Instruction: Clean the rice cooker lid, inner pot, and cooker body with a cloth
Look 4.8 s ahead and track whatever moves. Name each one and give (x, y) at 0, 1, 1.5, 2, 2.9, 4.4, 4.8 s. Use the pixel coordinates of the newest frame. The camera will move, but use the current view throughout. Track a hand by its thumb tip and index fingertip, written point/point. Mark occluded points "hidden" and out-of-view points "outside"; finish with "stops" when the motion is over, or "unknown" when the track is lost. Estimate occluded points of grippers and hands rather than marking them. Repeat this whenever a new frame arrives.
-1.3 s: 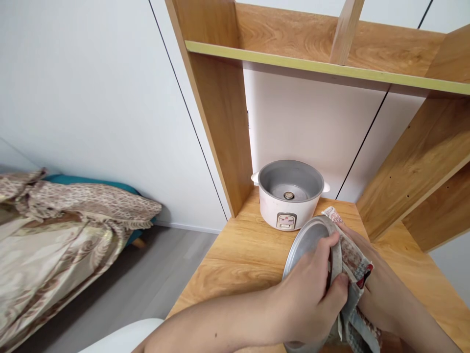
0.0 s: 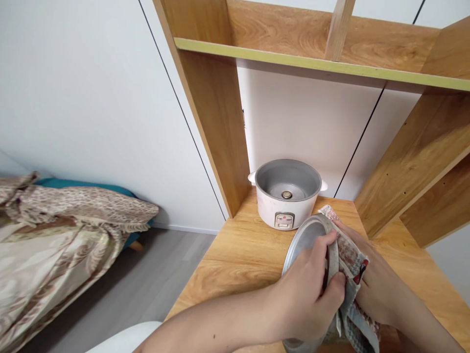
left hand: (341, 281)/(339, 235) (338, 272)/(339, 232) (336, 260)/(339, 227) (336, 266)/(336, 229) (344, 283)/(343, 233) (337, 266)/(337, 228) (338, 268)/(336, 227)
right hand: (337, 260)/(328, 220) (338, 263)/(327, 224) (333, 271)/(330, 230) (333, 270)/(326, 229) (338, 262)/(334, 221) (335, 268)/(329, 228) (335, 267)/(327, 226)

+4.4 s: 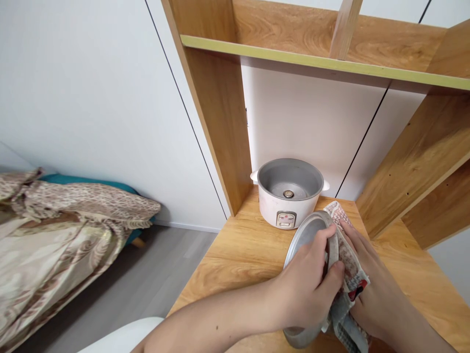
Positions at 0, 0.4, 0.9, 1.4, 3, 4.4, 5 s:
right hand: (337, 267)/(331, 227) (336, 266)/(330, 226) (342, 262)/(334, 222) (340, 262)/(331, 223) (338, 268)/(329, 227) (337, 265)/(333, 225) (340, 258)/(332, 220)

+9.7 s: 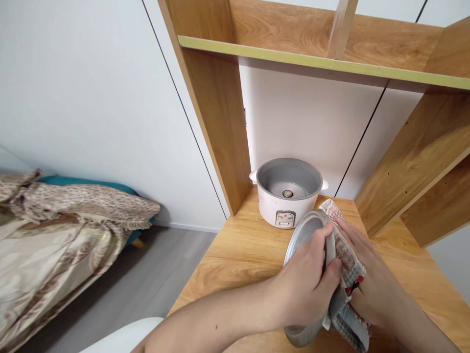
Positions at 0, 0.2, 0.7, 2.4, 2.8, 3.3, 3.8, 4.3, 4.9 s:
left hand: (337, 263)/(334, 226) (341, 270)/(336, 229) (341, 273)/(339, 226) (342, 277)/(339, 230) (342, 276)/(338, 230) (341, 276)/(340, 229) (340, 268)/(340, 227) stops

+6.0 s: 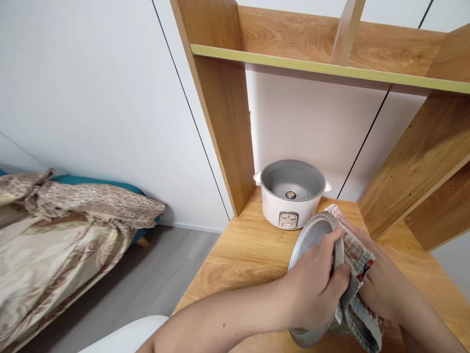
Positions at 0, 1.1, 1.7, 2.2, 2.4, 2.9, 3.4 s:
left hand: (345, 270)/(343, 229) (347, 272)/(342, 229) (348, 280)/(346, 231) (348, 281)/(345, 232) (348, 281)/(346, 232) (347, 279)/(347, 232) (346, 274)/(345, 229)

